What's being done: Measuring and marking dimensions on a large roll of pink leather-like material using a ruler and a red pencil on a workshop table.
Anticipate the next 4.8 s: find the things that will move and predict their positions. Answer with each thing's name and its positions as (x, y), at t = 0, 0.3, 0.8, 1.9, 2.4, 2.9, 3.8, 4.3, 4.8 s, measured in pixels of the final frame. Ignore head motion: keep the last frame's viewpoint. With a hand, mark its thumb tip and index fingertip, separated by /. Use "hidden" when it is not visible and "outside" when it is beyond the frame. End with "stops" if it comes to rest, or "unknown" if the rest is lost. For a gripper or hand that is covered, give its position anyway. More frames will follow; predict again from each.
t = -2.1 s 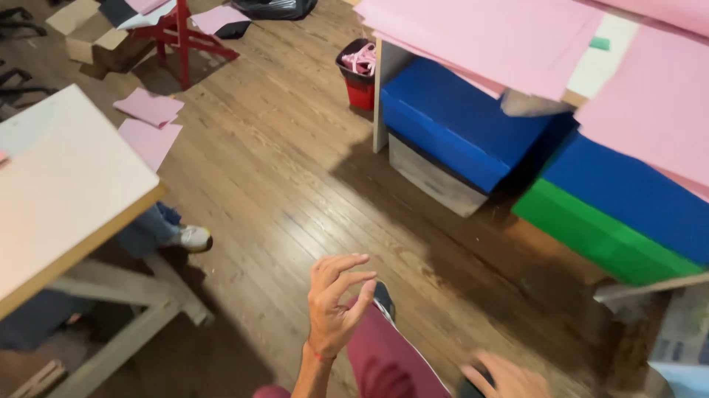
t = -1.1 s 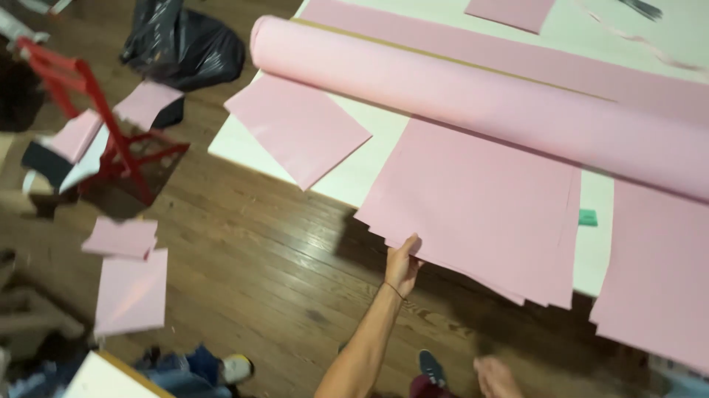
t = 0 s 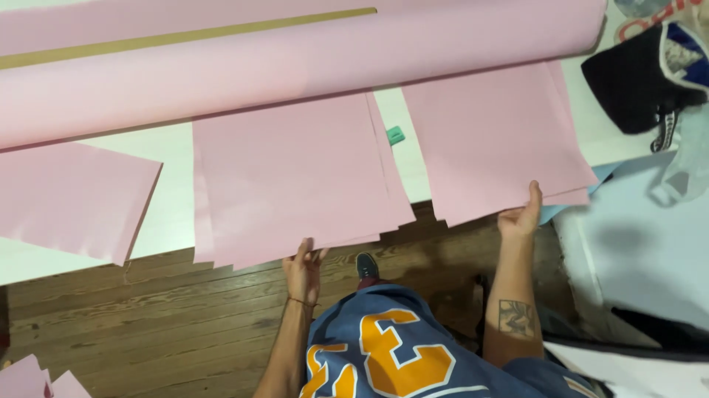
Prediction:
stack of pink sheets: (297, 179) (308, 176) (303, 259) outside outside hidden hidden hidden hidden
stack of pink sheets: (496, 142) (538, 144) (540, 202) outside outside outside hidden hidden hidden
left hand: (306, 242)/(303, 243) (302, 234)/(310, 234) (326, 276)/(328, 268) outside outside outside outside outside (190, 195)/(194, 195)
right hand: (538, 178)/(530, 182) (549, 191)/(552, 185) (567, 227)/(565, 226) outside outside (591, 380)/(611, 382) outside outside (209, 318)/(233, 306)

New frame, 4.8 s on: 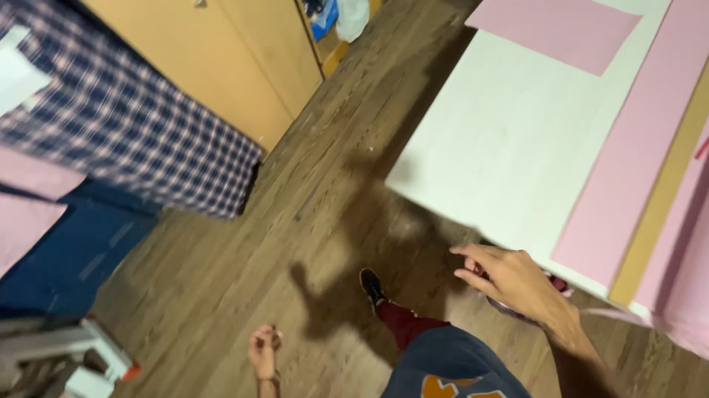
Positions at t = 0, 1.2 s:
left hand: (270, 330)/(272, 329) (466, 46)/(461, 60)
right hand: (462, 272)/(458, 249) (489, 64)/(495, 66)

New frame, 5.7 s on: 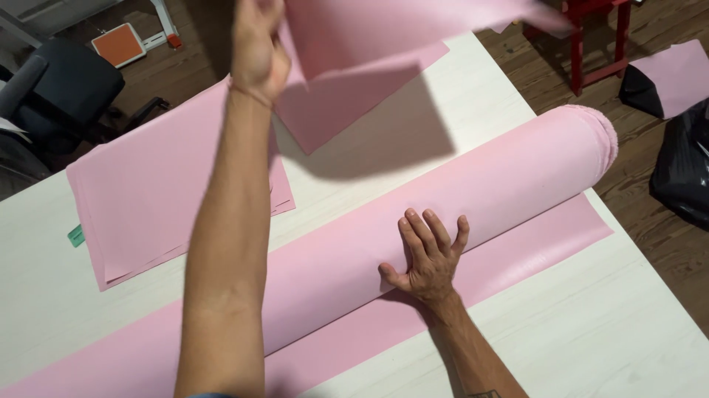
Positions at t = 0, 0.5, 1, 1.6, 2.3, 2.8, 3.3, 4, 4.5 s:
single rectangular pink sheet: (399, 31) (376, 79) (381, 81) (374, 118) stops
left hand: (288, 31)/outside (323, 127)/(291, 99) (305, 119)/(274, 93) (322, 129)/(292, 103) (363, 285)/(345, 255) outside outside outside outside
right hand: (377, 264)/(398, 220) (381, 263)/(400, 219) (382, 263)/(402, 219) (380, 262)/(401, 218) (381, 254)/(400, 214) (368, 284)/(383, 265) outside outside outside

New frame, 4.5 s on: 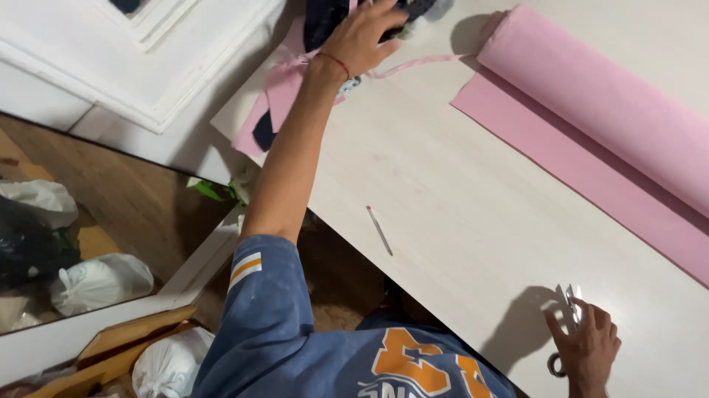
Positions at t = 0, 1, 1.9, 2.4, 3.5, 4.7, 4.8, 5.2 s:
large roll of pink material: (604, 99) (604, 99) outside (628, 265) outside outside outside outside
black-handled scissors: (569, 326) outside outside outside outside outside outside outside
long thin pink strip: (404, 64) (460, 73) stops
left hand: (385, 45)/(395, 24) (498, 157)/(488, 162) (498, 173)/(482, 191) (419, 206)/(405, 228) (665, 243)/(688, 201) outside (708, 225)/outside outside
right hand: (544, 317)/(572, 300) outside outside outside outside outside outside outside

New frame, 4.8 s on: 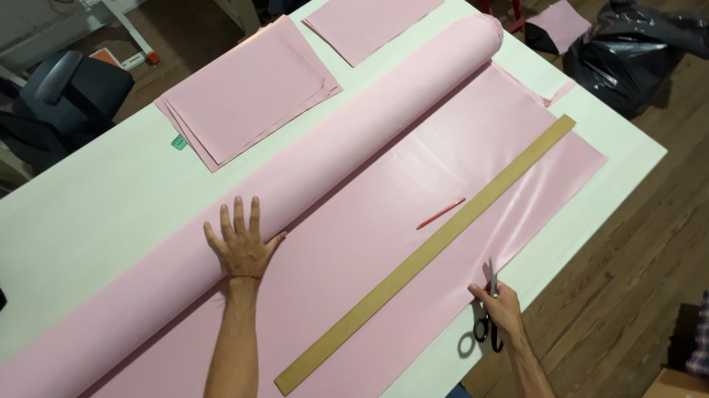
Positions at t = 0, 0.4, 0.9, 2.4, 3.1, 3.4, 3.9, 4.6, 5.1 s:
large roll of pink material: (266, 208) (260, 182) (254, 184) (249, 203) stops
black-handled scissors: (491, 306) (495, 310) (503, 309) (557, 252) (550, 220) (543, 213) hidden hidden (468, 311)
left hand: (289, 235)/(254, 196) (259, 207)/(225, 175) (253, 213)/(230, 189) outside outside outside outside outside outside
right hand: (471, 288)/(479, 299) (476, 289)/(483, 299) (484, 281)/(490, 290) (546, 234)/(567, 234) (538, 204)/(554, 189) (531, 197)/(546, 177) unknown

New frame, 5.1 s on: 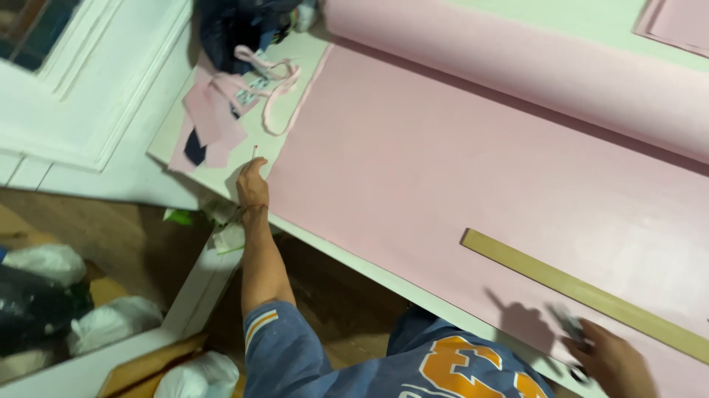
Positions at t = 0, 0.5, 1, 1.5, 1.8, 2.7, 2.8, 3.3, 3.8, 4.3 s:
long wooden ruler: (593, 296) (593, 296) (593, 296) (593, 296) (593, 296) (657, 327) (657, 320) outside outside outside
black-handled scissors: (576, 337) (503, 312) (523, 306) (523, 306) (523, 306) (523, 306) (523, 306) (523, 306) (523, 306) hidden
green transparent ruler: outside outside outside outside outside outside outside outside outside (654, 1)
left hand: (259, 175)/(266, 162) (320, 162)/(330, 163) (582, 305)/(582, 302) (675, 326)/(678, 321) (698, 335)/(697, 329) outside outside outside outside outside
right hand: (566, 343)/(573, 330) (505, 319)/(506, 311) (569, 373)/(577, 365) outside outside outside outside outside outside outside

